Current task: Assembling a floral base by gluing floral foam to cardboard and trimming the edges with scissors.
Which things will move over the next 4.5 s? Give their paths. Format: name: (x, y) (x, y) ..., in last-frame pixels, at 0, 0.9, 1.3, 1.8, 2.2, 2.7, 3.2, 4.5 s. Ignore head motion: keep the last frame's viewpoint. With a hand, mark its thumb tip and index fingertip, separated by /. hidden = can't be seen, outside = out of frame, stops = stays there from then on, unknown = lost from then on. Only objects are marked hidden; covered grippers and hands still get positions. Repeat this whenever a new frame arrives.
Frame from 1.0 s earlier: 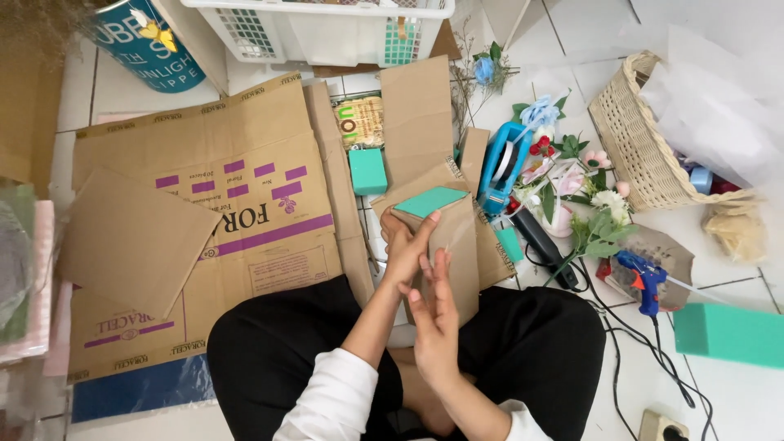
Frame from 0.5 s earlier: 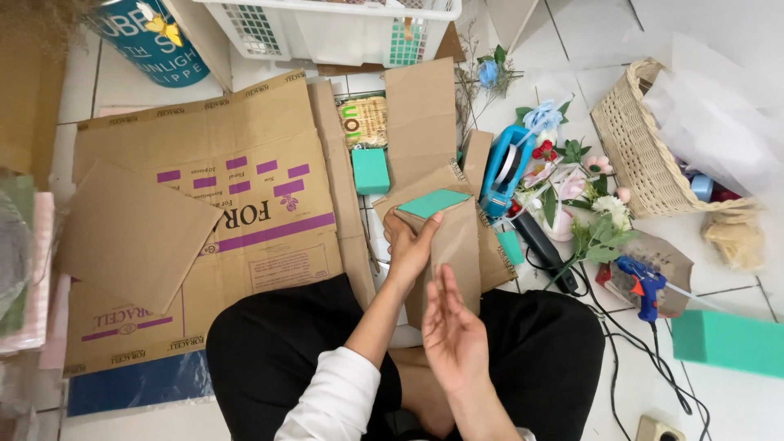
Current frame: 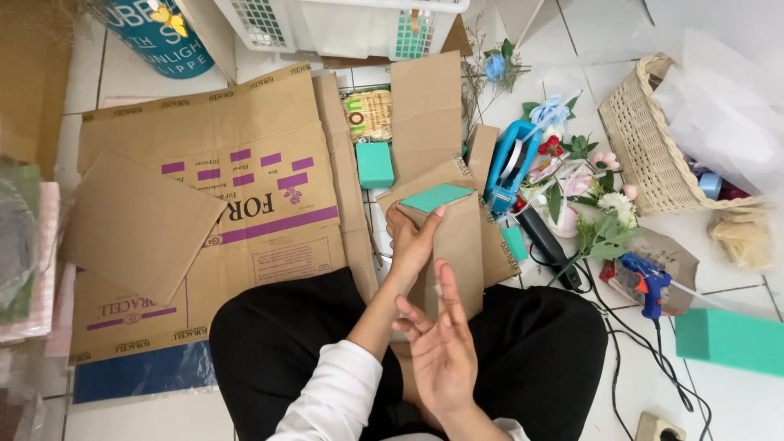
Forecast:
cardboard-wrapped green floral foam block: (447, 241) (447, 242) (449, 240) (455, 243) (462, 243) (464, 244) (454, 242) (447, 242)
strip of clear tape: (451, 243) (454, 250) (453, 241) (448, 233) (441, 231) (414, 234) (441, 218) hidden
left hand: (439, 207)/(407, 207) (434, 209)/(400, 206) (438, 210)/(399, 204) (445, 213)/(413, 200) (461, 239)/(415, 190) (467, 227)/(422, 196) (449, 216)/(410, 192) (464, 220)/(414, 197)
right hand: (444, 317)/(445, 270) (460, 297)/(454, 294) (451, 270)/(463, 275) (418, 261)/(426, 270) (416, 253)/(423, 259) (376, 256)/(350, 259) (432, 267)/(498, 213) (422, 268)/(490, 217)

